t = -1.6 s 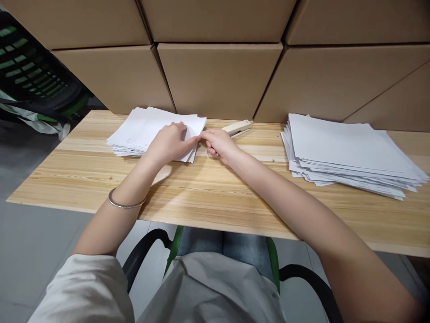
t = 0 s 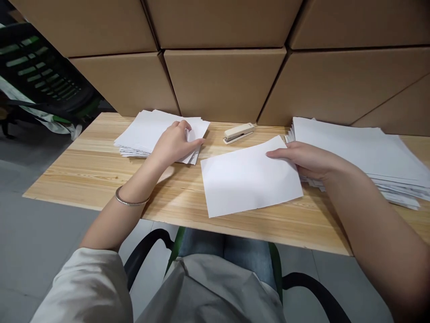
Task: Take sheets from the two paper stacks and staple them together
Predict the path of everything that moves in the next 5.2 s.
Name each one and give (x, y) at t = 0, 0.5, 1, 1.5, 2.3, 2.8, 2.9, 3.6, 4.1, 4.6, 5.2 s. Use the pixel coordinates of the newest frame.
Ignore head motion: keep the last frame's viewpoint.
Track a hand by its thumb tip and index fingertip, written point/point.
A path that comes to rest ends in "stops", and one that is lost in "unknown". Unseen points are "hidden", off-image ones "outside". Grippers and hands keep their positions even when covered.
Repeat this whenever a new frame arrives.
white paper sheet: (251, 178) (250, 177) (251, 171) (242, 164) (258, 140) (254, 136) (258, 136) (259, 137) (257, 180) (249, 185) (249, 180)
white paper sheet: (153, 130) (158, 131) (164, 129) (229, 161) (257, 140) (253, 136) (257, 136) (258, 137) (257, 180) (249, 185) (249, 180)
left hand: (202, 139)/(191, 132) (196, 135)/(190, 134) (189, 130)/(184, 138) (252, 174)/(259, 174) (213, 138)/(213, 124) (214, 136)/(205, 132) (217, 139)/(209, 129) (218, 137)/(219, 128) (220, 151)/(219, 158) (212, 150)/(220, 151) (214, 148)/(219, 147)
right hand: (264, 156)/(269, 158) (264, 155)/(264, 154) (266, 152)/(264, 150) (262, 130)/(249, 144) (277, 141)/(274, 120) (279, 132)/(279, 127) (275, 135)/(276, 126) (276, 133)/(274, 127) (279, 144)/(271, 138) (267, 155)/(263, 149) (244, 148)/(224, 134)

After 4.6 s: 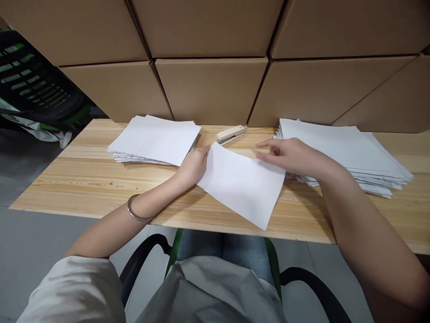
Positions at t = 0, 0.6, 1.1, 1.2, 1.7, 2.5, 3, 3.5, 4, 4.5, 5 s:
white paper sheet: (242, 184) (241, 179) (241, 181) (242, 180) (235, 190) (298, 79) (325, 138) (329, 145) (340, 148) stops
white paper sheet: (242, 184) (241, 179) (241, 181) (242, 180) (235, 190) (298, 79) (325, 138) (329, 145) (340, 148) stops
white paper sheet: (155, 139) (155, 139) (155, 139) (155, 139) (155, 139) (155, 139) (155, 139) (155, 139) (155, 139) (157, 136) (181, 124)
left hand: (207, 152)/(214, 153) (208, 150)/(213, 149) (208, 150)/(213, 149) (208, 150)/(213, 150) (208, 154)/(219, 146) (188, 127)/(197, 120) (192, 135)/(194, 129) (193, 138)/(189, 132) (192, 142)/(185, 140) (178, 137)/(181, 128) (190, 131)/(198, 125)
right hand: (258, 155)/(254, 150) (237, 149)/(217, 137) (230, 145)/(216, 141) (236, 148)/(216, 140) (224, 148)/(220, 128) (278, 106)/(265, 112) (328, 135)/(300, 137) (304, 140)/(319, 144) (284, 125)/(281, 134) (246, 145)/(239, 155) (237, 142)/(232, 148)

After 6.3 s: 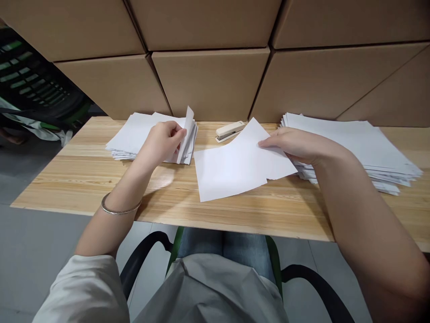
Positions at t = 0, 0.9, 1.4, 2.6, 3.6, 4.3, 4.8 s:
white paper sheet: (243, 165) (238, 153) (239, 128) (236, 181) (239, 176) (240, 178) (240, 180)
white paper sheet: (161, 131) (231, 164) (238, 128) (235, 180) (239, 176) (239, 178) (240, 180)
left hand: (184, 132)/(180, 142) (222, 150)/(224, 133) (204, 126)/(199, 114) (214, 154)/(213, 159) (208, 150)/(211, 146) stops
right hand: (252, 148)/(268, 154) (248, 148)/(254, 155) (263, 134)/(259, 124) (260, 128)/(251, 137) (241, 144)/(241, 137) (226, 149)/(217, 135) (232, 148)/(221, 124)

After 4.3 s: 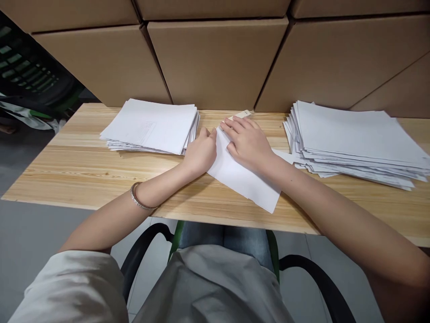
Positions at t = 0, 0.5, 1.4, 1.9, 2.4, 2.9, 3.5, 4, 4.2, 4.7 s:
white paper sheet: (245, 170) (246, 173) (391, 63) (355, 124) (360, 132) (367, 133) stops
white paper sheet: (245, 170) (246, 173) (391, 63) (355, 124) (360, 132) (367, 133) stops
left hand: (214, 141)/(216, 132) (212, 143)/(215, 135) (197, 113)/(200, 108) (190, 127)/(175, 128) (190, 125)/(177, 130) (190, 126)/(177, 125) (190, 129)/(178, 127) stops
right hand: (230, 140)/(220, 124) (237, 139)/(226, 111) (302, 105)/(280, 95) (336, 136)/(310, 129) (306, 121)/(324, 135) (300, 106)/(293, 122) (251, 131)/(251, 142) (243, 138)/(245, 145) stops

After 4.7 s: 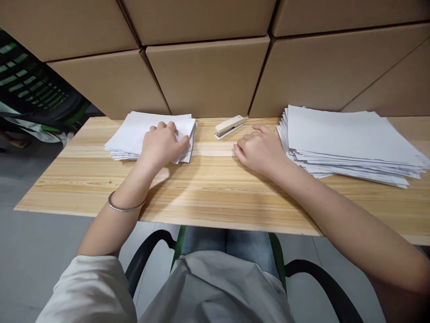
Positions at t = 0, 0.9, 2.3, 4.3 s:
white paper sheet: (149, 133) (181, 100) (242, 164) hidden
white paper sheet: hidden hidden (146, 133) (238, 135)
left hand: (185, 136)/(175, 133) (158, 91)/(166, 100) (186, 138)/(178, 133) (192, 122)/(187, 130)
right hand: (237, 144)/(240, 150) (229, 136)/(227, 125) (253, 154)/(260, 155) unknown

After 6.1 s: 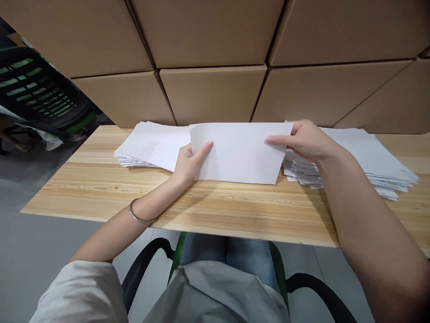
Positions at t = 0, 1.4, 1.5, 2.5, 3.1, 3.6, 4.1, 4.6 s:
white paper sheet: (241, 153) (244, 182) (243, 183) (246, 182) (246, 183) (244, 192) (247, 134) (349, 124)
white paper sheet: (241, 153) (244, 182) (243, 183) (246, 182) (246, 183) (244, 192) (247, 134) (349, 124)
left hand: (214, 141)/(213, 147) (214, 158)/(213, 153) (211, 160)/(211, 147) (215, 156)/(219, 150) (215, 156)/(217, 150) (217, 163)/(222, 152) (202, 133)/(201, 124) (201, 135)/(194, 120)

